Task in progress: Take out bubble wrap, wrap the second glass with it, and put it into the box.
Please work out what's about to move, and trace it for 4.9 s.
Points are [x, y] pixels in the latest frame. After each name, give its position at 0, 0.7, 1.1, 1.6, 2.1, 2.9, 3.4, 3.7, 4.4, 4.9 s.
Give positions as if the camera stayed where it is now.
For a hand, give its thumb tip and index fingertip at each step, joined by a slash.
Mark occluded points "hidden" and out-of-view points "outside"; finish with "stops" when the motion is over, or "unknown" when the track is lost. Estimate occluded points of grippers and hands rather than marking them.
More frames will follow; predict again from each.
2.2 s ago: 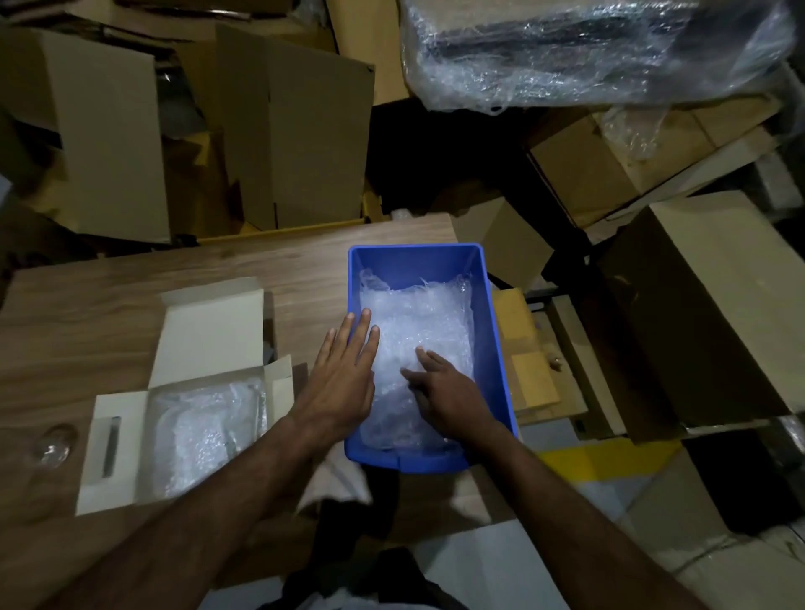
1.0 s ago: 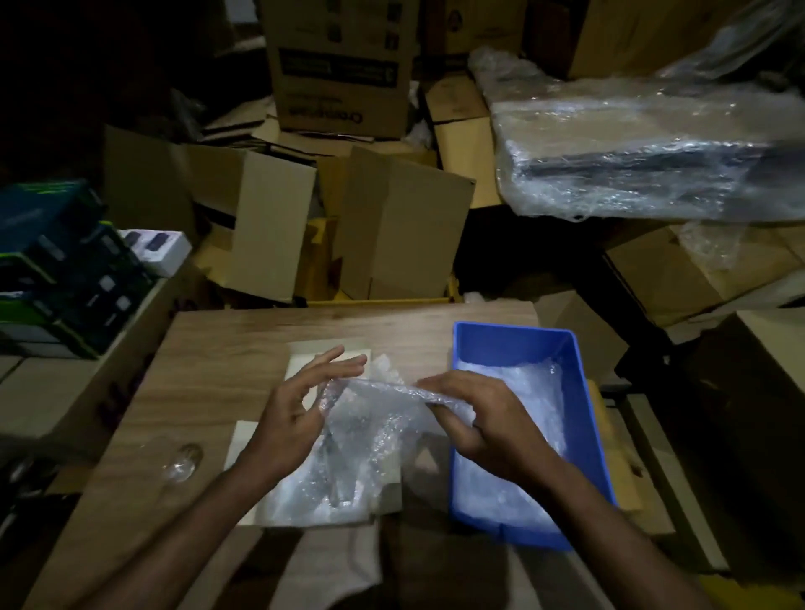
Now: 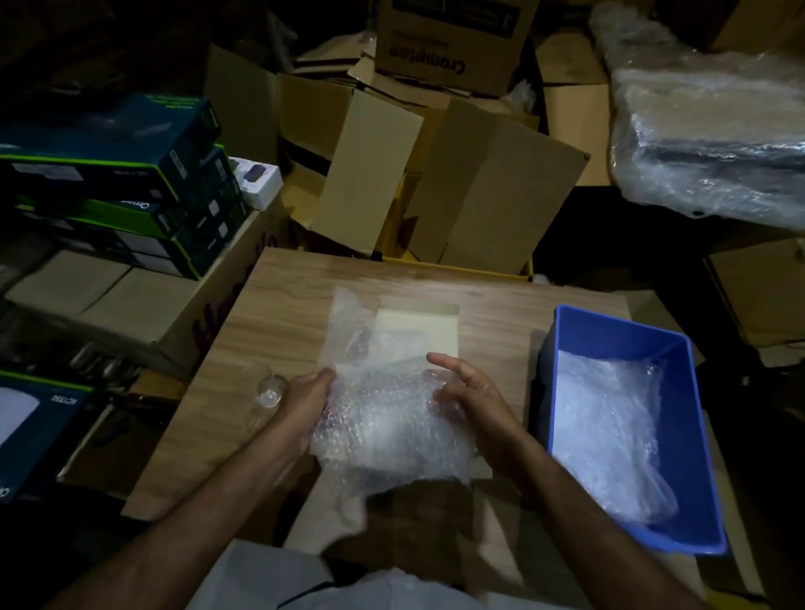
bubble wrap sheet: [387, 413] [393, 388] [398, 394] [406, 397] [410, 408] [415, 415] [412, 399] [407, 422] [375, 413] [317, 402]
left hand: [334, 369]/[344, 387] [357, 403]/[352, 359] [351, 387]/[359, 370] [384, 378]/[396, 356] [391, 407]/[379, 342] [404, 416]/[412, 390] [380, 387]/[390, 375] [362, 392]/[386, 400] [335, 412]/[361, 408] [293, 390]/[296, 393]
right hand: [436, 394]/[426, 357] [431, 401]/[436, 359] [446, 362]/[448, 363] [491, 338]/[432, 353] [437, 406]/[488, 335] [447, 370]/[433, 363] [430, 399]/[427, 373] [439, 403]/[422, 407] [408, 416]/[386, 409] [341, 398]/[328, 386]

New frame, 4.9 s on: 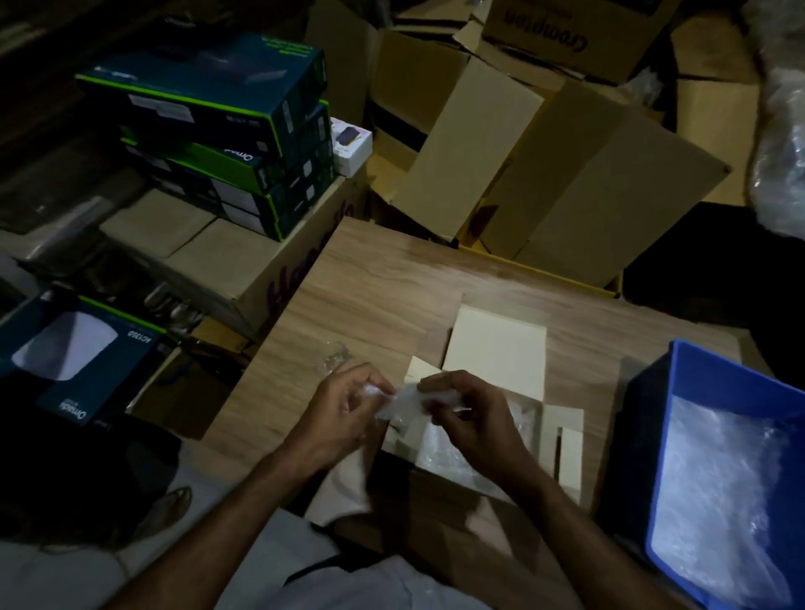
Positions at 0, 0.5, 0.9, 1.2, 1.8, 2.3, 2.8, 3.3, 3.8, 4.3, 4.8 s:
bubble wrap sheet: [409, 402] [379, 358] [385, 363] [429, 372] [479, 404] [476, 428] [464, 425] stops
clear drinking glass: [335, 360] [335, 367] [363, 367] [410, 373] [464, 405] [462, 429] [456, 425] [458, 432] stops
left hand: [389, 387]/[392, 390] [346, 389]/[332, 346] [370, 384]/[372, 327] [434, 396]/[435, 335] [498, 437]/[494, 381] [478, 459]/[490, 410] [463, 447]/[470, 414] [462, 466]/[474, 414] [458, 448]/[469, 412] [472, 459]/[465, 413] [469, 445]/[470, 414]
right hand: [436, 404]/[425, 389] [401, 359]/[393, 352] [406, 367]/[402, 351] [440, 375]/[452, 363] [499, 418]/[478, 406] [490, 441]/[502, 434] [473, 443]/[482, 436] [499, 449]/[506, 397] [501, 453]/[499, 420] [499, 453]/[499, 420] [499, 452]/[500, 410]

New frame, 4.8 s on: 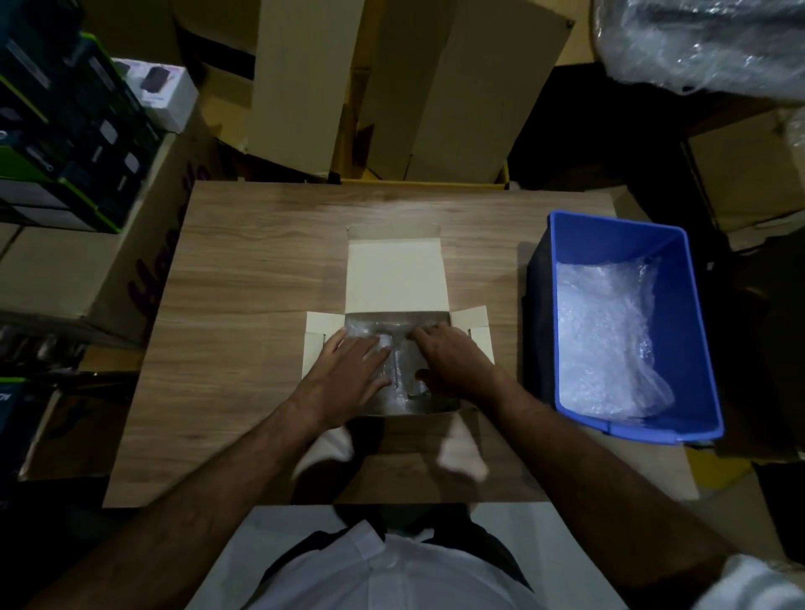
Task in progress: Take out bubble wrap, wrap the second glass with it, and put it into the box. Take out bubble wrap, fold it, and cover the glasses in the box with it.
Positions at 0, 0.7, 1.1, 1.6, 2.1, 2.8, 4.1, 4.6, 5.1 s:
bubble wrap sheet: [609, 340] [609, 340] [609, 340] [609, 340] [627, 337] [579, 303] [408, 352] [437, 347] [423, 340]
left hand: [387, 377]/[383, 347] [555, 332]/[535, 301] [583, 331]/[575, 291] [573, 322]/[587, 283] [590, 361]/[601, 289] [536, 295]/[590, 243] [368, 333]/[366, 284] [377, 379]/[363, 370] [408, 330]/[391, 293]
right hand: [419, 372]/[411, 333] [583, 353]/[595, 313] [605, 395]/[599, 346] [621, 359]/[607, 338] [661, 341]/[653, 316] [583, 345]/[591, 277] [463, 362]/[466, 303] [483, 293]/[487, 306] [480, 314]/[441, 311]

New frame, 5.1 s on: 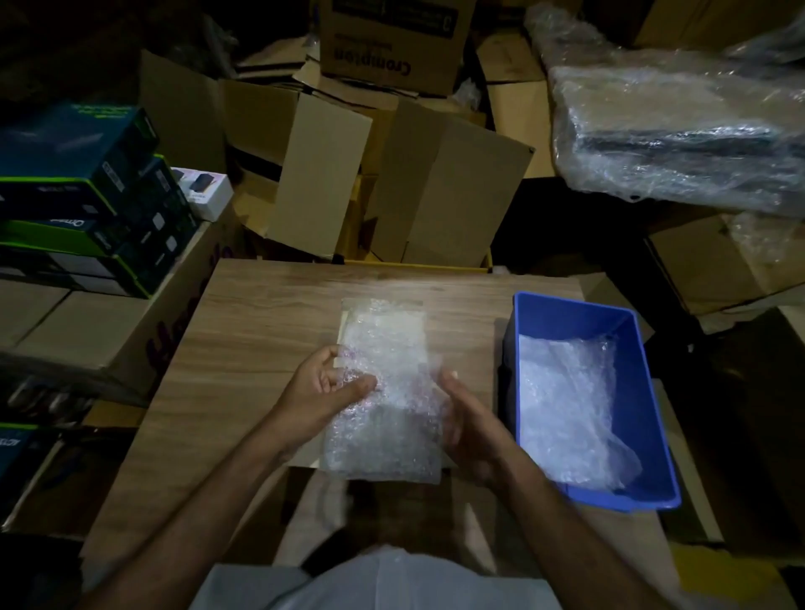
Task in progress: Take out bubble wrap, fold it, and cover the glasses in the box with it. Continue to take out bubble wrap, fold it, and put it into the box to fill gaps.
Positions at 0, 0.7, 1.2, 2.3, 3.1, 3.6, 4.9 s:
bubble wrap sheet: [385, 392] [382, 416] [371, 427] [368, 417] [373, 419] [375, 420] [416, 418]
left hand: [373, 383]/[363, 353] [359, 393]/[369, 387] [343, 407]/[355, 402] [368, 389]/[370, 390] [368, 411]/[371, 400] [371, 417]/[373, 390] [537, 398]/[548, 362]
right hand: [429, 371]/[406, 370] [405, 387]/[407, 394] [397, 419]/[396, 407] [376, 437]/[375, 424] [363, 451]/[367, 430] [388, 439]/[390, 415] [583, 428]/[569, 405]

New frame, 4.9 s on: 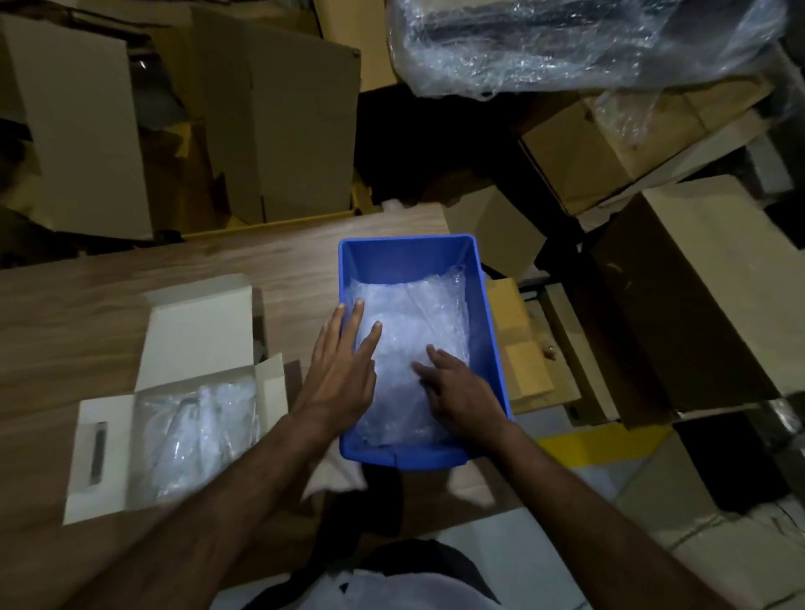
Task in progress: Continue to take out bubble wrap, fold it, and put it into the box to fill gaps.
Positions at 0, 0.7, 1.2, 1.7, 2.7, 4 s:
bubble wrap sheet: [407, 355] [395, 360] [241, 370] [135, 433] [129, 453] [116, 458]
left hand: [371, 362]/[377, 319] [378, 346]/[378, 295] [137, 405]/[189, 346] [78, 384]/[99, 372] [29, 465]/[47, 413] [72, 463]/[71, 400]
right hand: [426, 380]/[415, 357] [414, 373]/[414, 324] [308, 388]/[276, 348] [138, 350]/[150, 356] [195, 433]/[205, 382] [132, 465]/[192, 341]

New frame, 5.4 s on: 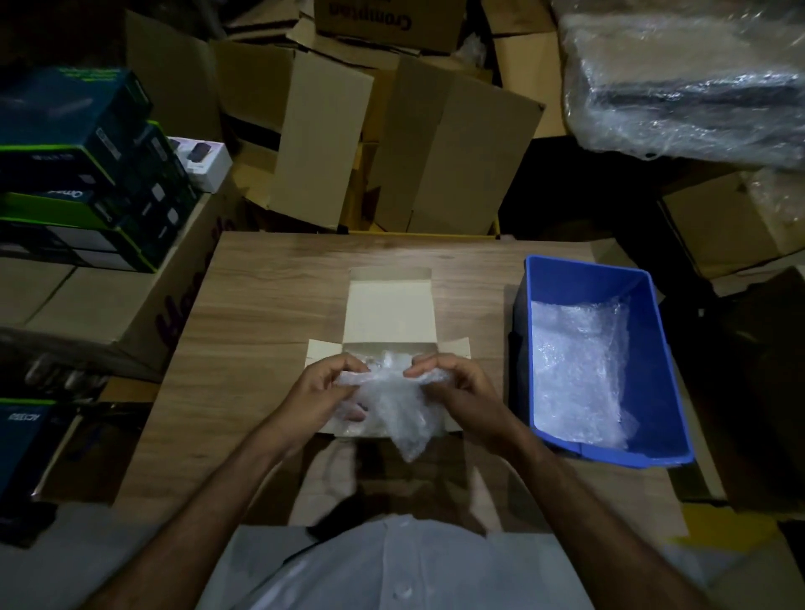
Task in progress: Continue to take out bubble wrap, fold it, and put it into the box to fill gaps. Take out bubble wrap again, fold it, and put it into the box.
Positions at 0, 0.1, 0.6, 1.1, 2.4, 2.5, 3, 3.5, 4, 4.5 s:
bubble wrap sheet: [396, 402] [394, 404] [392, 391] [399, 382] [426, 380] stops
left hand: [364, 380]/[371, 377] [361, 378]/[371, 384] [373, 384]/[381, 353] [372, 371]/[376, 373] [412, 385]/[435, 353] [411, 388]/[434, 355] [410, 389]/[429, 356] [457, 373]/[456, 337] [564, 371]/[547, 335] [549, 364]/[557, 320]
right hand: [424, 387]/[410, 375] [415, 386]/[404, 381] [414, 373]/[417, 362] [409, 385]/[414, 372] [406, 432]/[420, 390] [405, 437]/[420, 385] [408, 420]/[424, 382] [487, 381]/[498, 335] [583, 413]/[580, 360] [598, 381]/[584, 365]

